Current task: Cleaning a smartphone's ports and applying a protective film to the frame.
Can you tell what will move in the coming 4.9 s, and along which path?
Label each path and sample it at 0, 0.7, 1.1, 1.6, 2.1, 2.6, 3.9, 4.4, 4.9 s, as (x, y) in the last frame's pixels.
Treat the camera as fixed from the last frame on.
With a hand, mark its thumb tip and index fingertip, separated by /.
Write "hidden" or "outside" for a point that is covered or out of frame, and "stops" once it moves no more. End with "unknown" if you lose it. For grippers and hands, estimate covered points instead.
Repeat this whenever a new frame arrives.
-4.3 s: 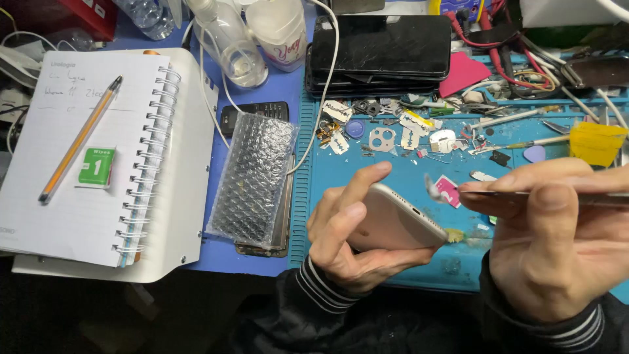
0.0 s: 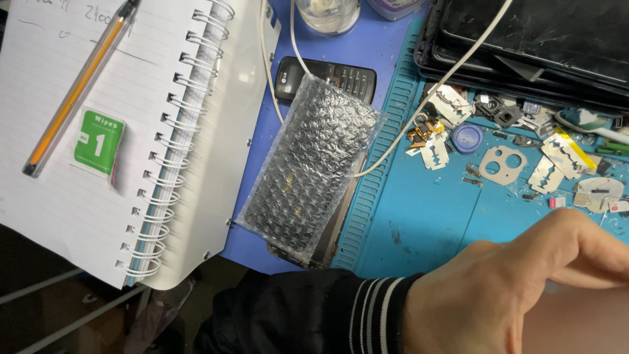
white smartphone: (580, 323) (591, 335) (552, 333) outside outside outside outside outside (605, 350)
left hand: outside outside/(614, 258) outside outside outside outside outside (621, 332)/outside outside

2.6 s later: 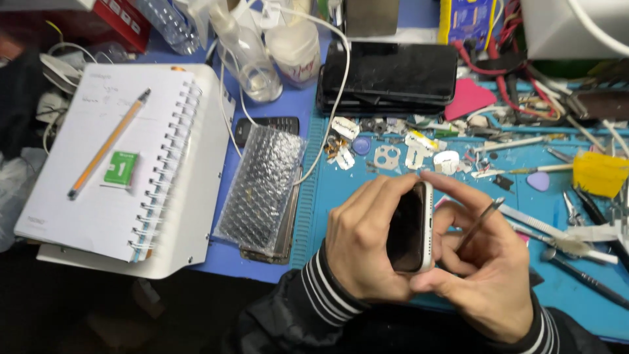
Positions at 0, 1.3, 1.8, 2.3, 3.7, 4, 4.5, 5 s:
white smartphone: (411, 228) (423, 223) (430, 230) (489, 264) (377, 248) (374, 245) (374, 241) (362, 248)
metal tweezers: (479, 223) hidden hidden hidden (582, 197) stops
short white toothbrush: (576, 247) (576, 247) (576, 247) (576, 247) (576, 247) (576, 247) (576, 247) (610, 219)
left hand: (452, 258)/(416, 177) (416, 191)/(418, 180) (424, 203)/(425, 191) (436, 197)/(434, 184) (430, 297)/(432, 222) (428, 292)/(427, 221) (431, 290)/(429, 219) (426, 301)/(414, 231)

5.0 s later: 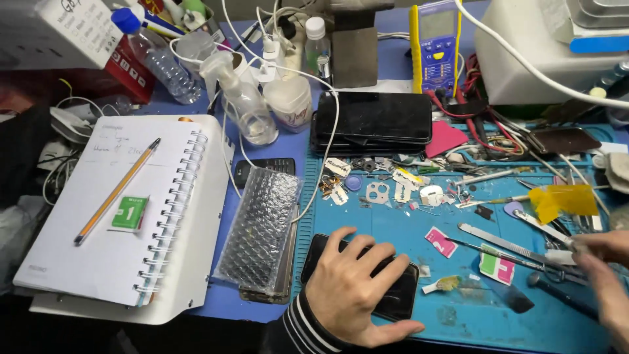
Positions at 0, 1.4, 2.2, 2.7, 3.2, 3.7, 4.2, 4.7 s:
short white toothbrush: (580, 250) (368, 258) (295, 246) (241, 262) (224, 249) (147, 293) outside (147, 320)
clear spray bottle: (245, 105) (245, 105) (245, 105) (246, 111) (267, 101) (273, 296) (243, 323) (270, 98)
left hand: (422, 324)/(406, 259) (368, 255)/(363, 240) (317, 250)/(322, 220) (266, 273)/(268, 250) (250, 262)/(255, 242) (185, 294)/(210, 272) (160, 343)/(170, 321) (188, 316)/(197, 297)
right hand: (578, 259)/(572, 253) (388, 271)/(383, 233) (292, 146)/(282, 81) (247, 105)/(221, 73) (283, 24)/(299, 35) (205, 314)/(182, 275) outside/(210, 331) (262, 37)/outside

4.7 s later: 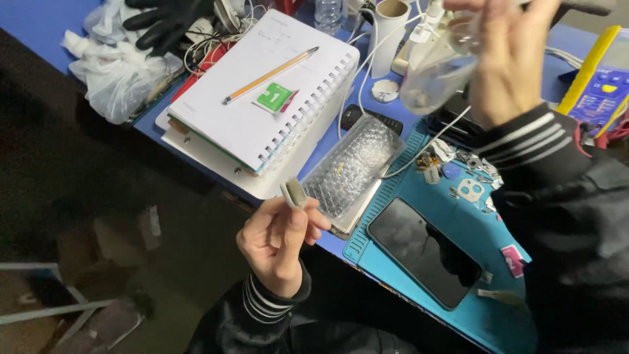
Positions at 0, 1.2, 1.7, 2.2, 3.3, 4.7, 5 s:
white smartphone: (425, 253) (425, 253) (425, 253) (425, 253) (425, 253) (429, 267) (475, 279)
short white toothbrush: (294, 194) (225, 174) (211, 194) (223, 197) (436, 193) (536, 317) (599, 316)
clear spray bottle: (444, 67) (335, 208) (323, 217) (432, 66) (446, 68) stops
left hand: (301, 213)/(312, 202) (240, 188)/(250, 179) (225, 201)/(236, 192) (239, 204)/(245, 196) (423, 227)/(421, 212) (441, 315)/(514, 275) (489, 306)/(563, 233)
right hand: (497, 3)/outside (322, 217)/(301, 200) (300, 219)/(298, 218) (475, 5)/outside (461, 212)/(466, 172) (531, 331)/(542, 308) (578, 329)/(601, 298)

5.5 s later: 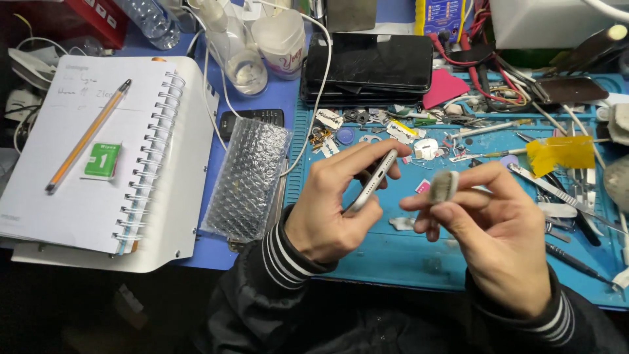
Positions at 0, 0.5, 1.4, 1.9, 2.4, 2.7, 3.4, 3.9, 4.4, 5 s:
white smartphone: (370, 183) (385, 192) (380, 202) (388, 206) (399, 214) (401, 221) (391, 227) (379, 228) (364, 183) (378, 189)
short white toothbrush: (443, 188) (429, 180) (403, 185) (410, 187) (461, 196) (429, 217) (419, 226) (407, 213) (425, 192) (416, 195)
left hand: (371, 202)/(407, 153) (395, 214)/(412, 154) (396, 221)/(413, 166) (400, 225)/(415, 166) (411, 230)/(425, 165) (405, 237)/(417, 156) (407, 239)/(407, 159) (398, 241)/(404, 163) (394, 188)/(371, 121) (407, 171)/(385, 131)
right hand: (443, 208)/(455, 187) (435, 204)/(448, 196) (415, 210)/(425, 209) (420, 205)/(427, 209) (447, 220)/(464, 215) (432, 224)/(445, 217) (436, 218)/(440, 208) (426, 219)/(425, 211) (442, 215)/(451, 213) (429, 218)/(441, 220)

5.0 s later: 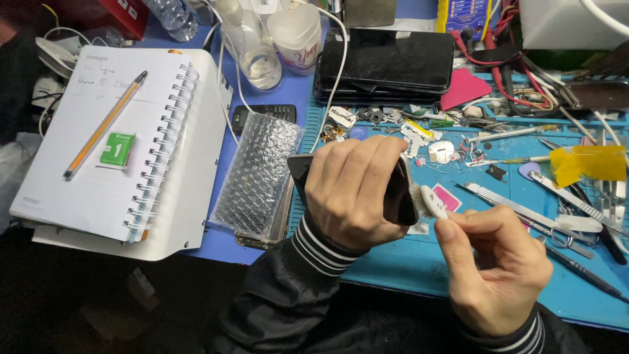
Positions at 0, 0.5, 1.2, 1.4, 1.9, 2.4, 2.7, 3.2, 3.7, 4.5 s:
white smartphone: (391, 193) (394, 187) (386, 182) (386, 183) (383, 179) (385, 183) (388, 183) (394, 182) (391, 183) (390, 201)
short white toothbrush: (430, 202) (424, 191) (416, 193) (414, 191) (433, 191) (415, 184) (416, 187) (419, 179) (417, 191) (423, 187)
left hand: (422, 177)/(401, 136) (425, 177)/(400, 131) (423, 170)/(397, 129) (421, 167)/(396, 126) (404, 172)/(386, 127) (418, 170)/(389, 128) (417, 167)/(393, 127) (419, 167)/(395, 124) (422, 169)/(395, 124) (412, 225)/(434, 170)
right hand: (443, 225)/(455, 228) (434, 220)/(440, 223) (430, 212)/(437, 217) (430, 208)/(438, 214) (443, 214)/(456, 220) (423, 211)/(434, 218) (428, 209)/(436, 215) (429, 211)/(437, 216) (432, 210)/(440, 216) (439, 210)/(454, 209)

